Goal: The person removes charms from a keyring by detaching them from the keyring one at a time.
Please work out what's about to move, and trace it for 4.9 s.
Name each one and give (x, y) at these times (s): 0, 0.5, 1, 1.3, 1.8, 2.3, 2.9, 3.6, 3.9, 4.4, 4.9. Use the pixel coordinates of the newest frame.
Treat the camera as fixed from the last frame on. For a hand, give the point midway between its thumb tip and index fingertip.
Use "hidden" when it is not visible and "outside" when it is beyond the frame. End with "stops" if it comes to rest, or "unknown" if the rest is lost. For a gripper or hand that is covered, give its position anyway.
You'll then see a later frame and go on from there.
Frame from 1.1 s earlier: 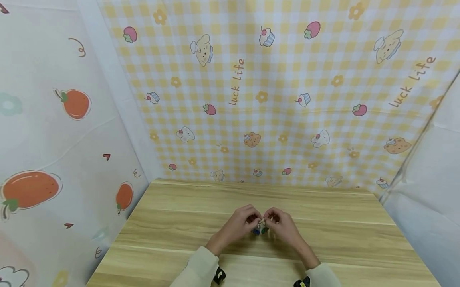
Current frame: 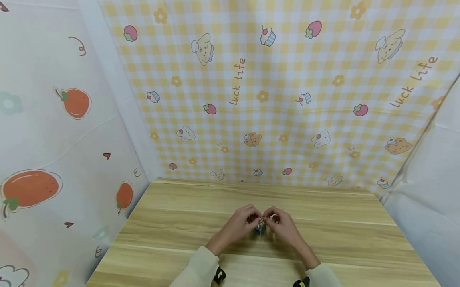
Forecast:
green charm with small ring: (262, 228) (263, 227) (263, 227) (263, 227) (268, 219) (276, 213) (283, 213) (292, 215) (294, 215) stops
right hand: (261, 220) (260, 220) (263, 219) (264, 218) (269, 213) (278, 207) (289, 206) (301, 208) (306, 210) (312, 215) (312, 215)

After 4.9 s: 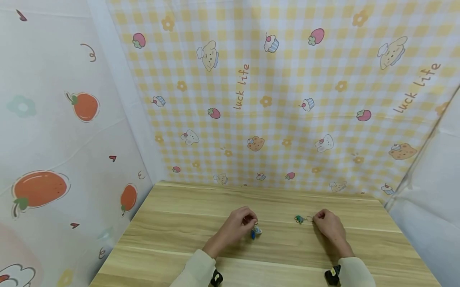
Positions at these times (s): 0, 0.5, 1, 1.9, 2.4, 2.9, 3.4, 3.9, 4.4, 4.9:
right hand: (315, 220) (311, 217) (292, 215) (258, 226) (255, 227) (258, 226) stops

